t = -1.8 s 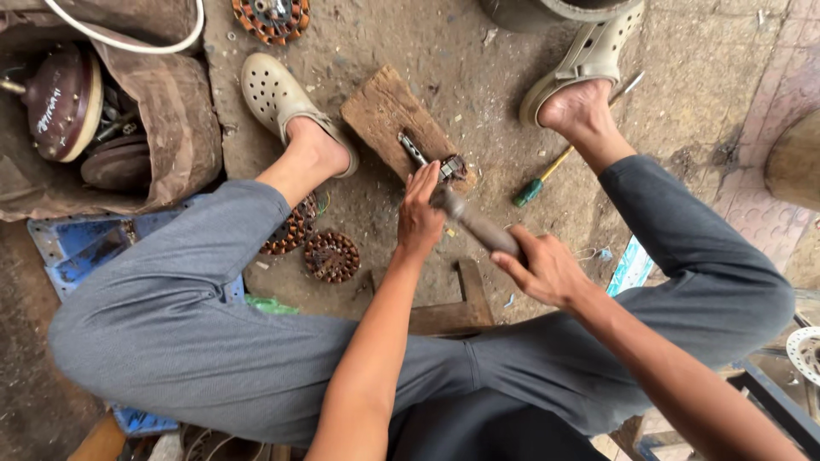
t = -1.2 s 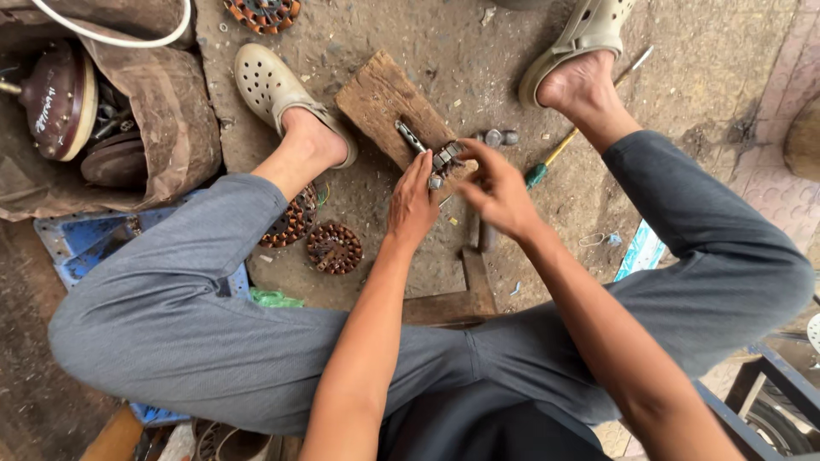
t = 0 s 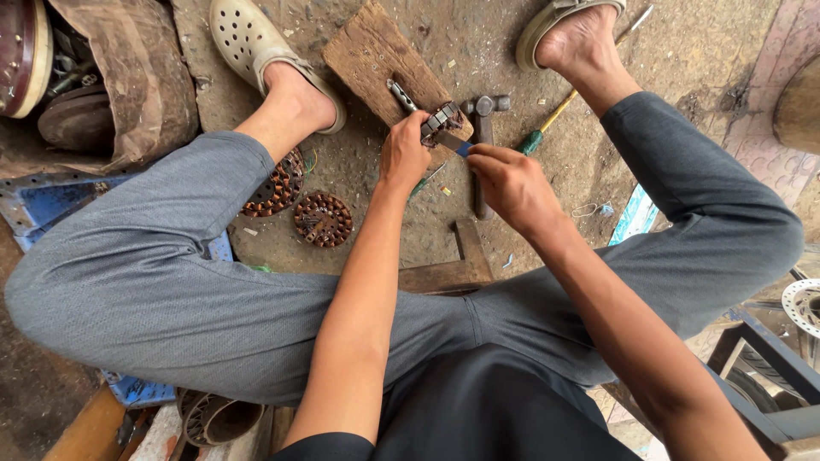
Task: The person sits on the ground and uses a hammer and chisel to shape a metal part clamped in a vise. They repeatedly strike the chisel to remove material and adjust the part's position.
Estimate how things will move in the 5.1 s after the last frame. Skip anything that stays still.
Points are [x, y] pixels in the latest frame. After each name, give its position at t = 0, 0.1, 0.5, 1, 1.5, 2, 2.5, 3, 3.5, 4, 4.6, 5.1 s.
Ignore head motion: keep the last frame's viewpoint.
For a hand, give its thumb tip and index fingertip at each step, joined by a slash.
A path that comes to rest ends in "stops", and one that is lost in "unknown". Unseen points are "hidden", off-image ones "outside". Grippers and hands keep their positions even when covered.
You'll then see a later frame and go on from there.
blue-handled chisel: [461, 147] [478, 147] [470, 152] [470, 149] [480, 149] [497, 162] [499, 163] [494, 162] [487, 160] [482, 159] [475, 162] [471, 152]
motor stator with steel shaft: [439, 122] [438, 123] [442, 122] [445, 121] [443, 121] [445, 122] [428, 113] [424, 115] [430, 121] [435, 122] stops
left hand: [420, 140]/[426, 112] [419, 139]/[425, 110] [429, 142]/[426, 104] [420, 140]/[427, 112] [422, 137]/[430, 110] [423, 137]/[432, 104] [419, 125]/[414, 89] [418, 115]/[408, 92] [425, 140]/[423, 106] [418, 147]/[422, 109] [421, 135]/[422, 115] [423, 137]/[424, 113]
right hand: [481, 168]/[472, 156] [493, 163]/[484, 151] [491, 173]/[484, 161] [486, 171]/[478, 160] [487, 153]/[483, 143] [500, 166]/[498, 158] [504, 169]/[500, 160] [498, 168]/[494, 159] [491, 167]/[486, 161] [487, 165]/[483, 156] [484, 166]/[481, 155] [478, 156]/[476, 148]

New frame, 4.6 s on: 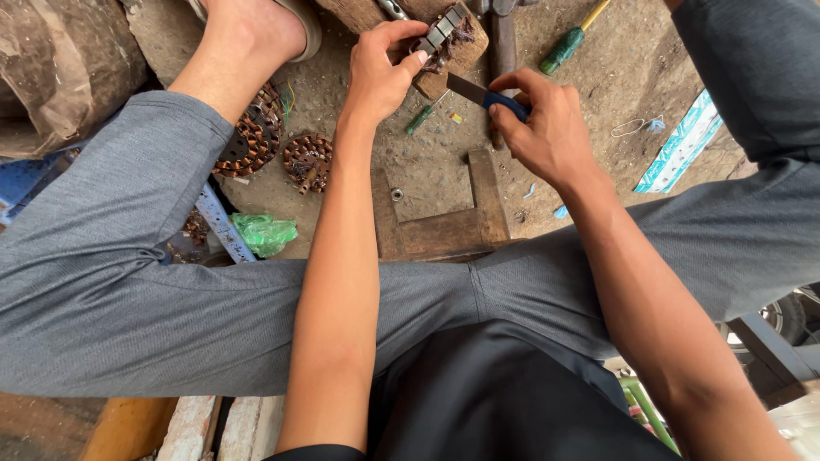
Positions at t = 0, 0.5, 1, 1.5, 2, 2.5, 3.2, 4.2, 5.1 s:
ball-peen hammer: [504, 49] [504, 49] [504, 49] [504, 49] [504, 49] [504, 49] [539, 1] [541, 169] outside
blue-handled chisel: [488, 99] [482, 88] [469, 80] [467, 70] [460, 64] [453, 75] [445, 89] [455, 66] [345, 25]
motor stator with steel shaft: [439, 36] [442, 37] [447, 41] [451, 38] [454, 27] [457, 22] [460, 20] [457, 25] [444, 41]
left hand: [421, 55]/[421, 26] [424, 58]/[422, 23] [432, 64]/[431, 31] [432, 61]/[431, 30] [441, 76]/[429, 10] [446, 55]/[436, 3] [445, 62]/[440, 21] [451, 60]/[444, 7] [347, 6]/outside
right hand: [499, 105]/[496, 88] [492, 93]/[489, 80] [478, 87]/[473, 72] [478, 64]/[473, 62] [473, 51]/[474, 38] [453, 36]/[467, 19] [527, 25]/[545, 37] [560, 210]/[557, 177] [532, 36]/[562, 51]

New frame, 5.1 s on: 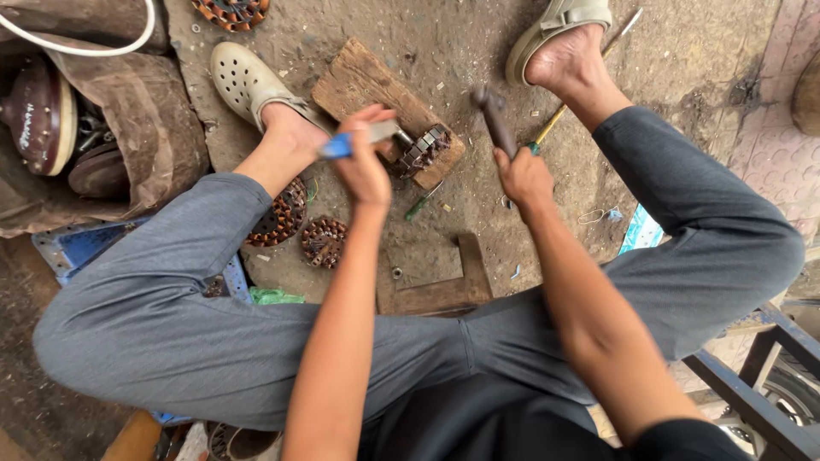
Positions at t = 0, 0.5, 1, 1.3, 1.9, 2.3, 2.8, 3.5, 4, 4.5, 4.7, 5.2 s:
ball-peen hammer: [496, 125] [477, 152] [477, 152] [477, 152] [477, 152] [477, 152] [477, 152] [472, 149] [519, 125] [496, 207] [496, 222] [503, 199]
blue-handled chisel: [355, 140] [441, 194] [507, 208] [449, 183] [445, 174] [436, 171] [448, 174] [434, 190] [437, 185] [437, 177] stops
motor stator with steel shaft: [424, 150] [424, 150] [420, 148] [426, 145] [425, 146] [424, 146] [433, 139] stops
left hand: [357, 128]/[375, 115] [434, 193]/[422, 195] [405, 178]/[397, 153] [415, 172]/[406, 142] [414, 172]/[407, 142] [413, 172]/[407, 141] [436, 158]/[426, 121] [428, 170]/[418, 138] [427, 165]/[420, 135] [428, 160]/[421, 131] stops
right hand: [491, 148]/[516, 158] [470, 172]/[460, 184] [521, 217]/[521, 217] [465, 194]/[468, 182] [453, 185]/[460, 177] [442, 180]/[452, 188] [445, 179]/[451, 176] [450, 161]/[496, 143] [514, 166]/[523, 164] [516, 234]/[527, 208] [509, 236]/[521, 209] [508, 219]/[520, 191]

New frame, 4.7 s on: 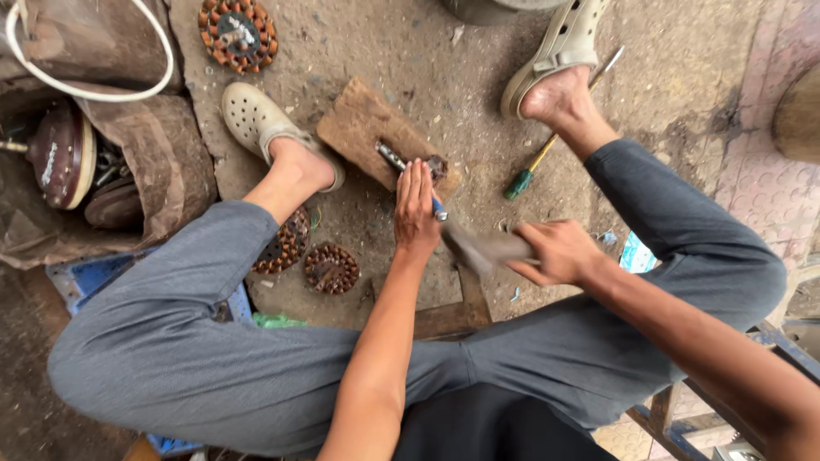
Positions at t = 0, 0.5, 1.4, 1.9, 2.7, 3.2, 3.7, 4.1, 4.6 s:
ball-peen hammer: [495, 250] [501, 228] [492, 210] stops
blue-handled chisel: [438, 207] [437, 206] [477, 272] [510, 273] [478, 225] [447, 197] [445, 202] [424, 176] [440, 170]
motor stator with steel shaft: [433, 169] [432, 167] [421, 179] [422, 175] [424, 178] [428, 177] [427, 177] [422, 183] [432, 174]
left hand: [428, 186]/[422, 160] [429, 184]/[422, 158] [443, 264]/[432, 246] [410, 185]/[403, 174] [409, 194]/[405, 164] [412, 194]/[411, 163] [413, 193]/[413, 162] [431, 191]/[416, 155] [430, 176]/[434, 158]
right hand: [508, 262]/[518, 235] [507, 247]/[517, 219] [499, 283]/[494, 267] [521, 282]/[516, 266] [484, 240]/[483, 219] [452, 213]/[452, 195] [451, 219]/[449, 200] [429, 162]/[439, 167] [445, 174]/[445, 149]

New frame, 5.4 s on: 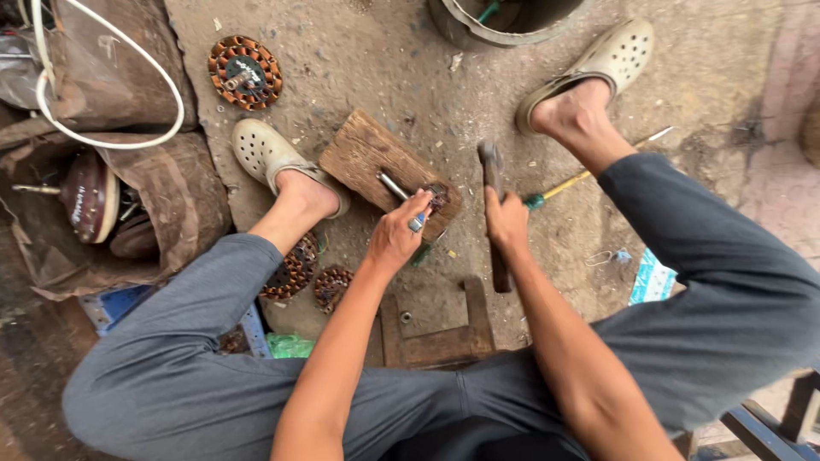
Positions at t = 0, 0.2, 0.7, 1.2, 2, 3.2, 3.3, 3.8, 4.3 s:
ball-peen hammer: [493, 192] [504, 192] [462, 256] [487, 237] [562, 258] [479, 254] [471, 253] [462, 249] [469, 252]
blue-handled chisel: [419, 219] [423, 211] [433, 199] [441, 188] [401, 183] [429, 208] [427, 208] hidden hidden
motor stator with steel shaft: [433, 197] [434, 199] [423, 200] [427, 196] [426, 208] [420, 205] [418, 204] [418, 200] [415, 197]
left hand: [428, 211]/[429, 192] [424, 210]/[430, 187] [427, 203]/[435, 174] [441, 194]/[436, 184] [423, 196]/[421, 189] [423, 204]/[429, 187] [422, 208]/[427, 189] [432, 205]/[421, 209] [433, 203]/[428, 194]
right hand: [483, 183]/[495, 197] [488, 228]/[498, 211] [497, 285]/[518, 273] [518, 280]/[535, 265] [556, 287]/[539, 292] [495, 290]/[508, 280] [493, 288]/[509, 277] [482, 282]/[506, 275] [495, 288]/[513, 267]

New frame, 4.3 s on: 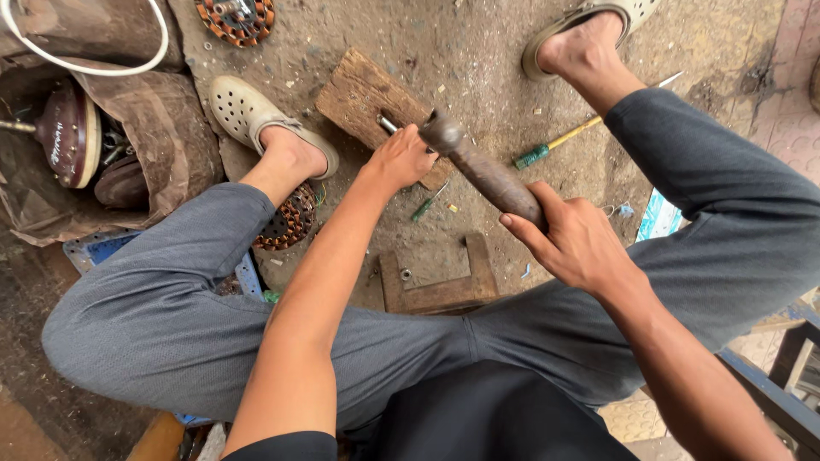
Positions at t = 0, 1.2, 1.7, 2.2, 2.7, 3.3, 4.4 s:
ball-peen hammer: [482, 173] [480, 190] [516, 160] [487, 171] [496, 158] [487, 168] [514, 146]
motor stator with steel shaft: [416, 143] [431, 142] [429, 140] [427, 143] [425, 141] [423, 143] [432, 136]
right hand: [506, 219]/[523, 202] [512, 230]/[538, 212] [534, 220]/[549, 203] [516, 219]/[542, 195] [515, 218]/[537, 199] [509, 224]/[529, 203] [523, 209]/[534, 206]

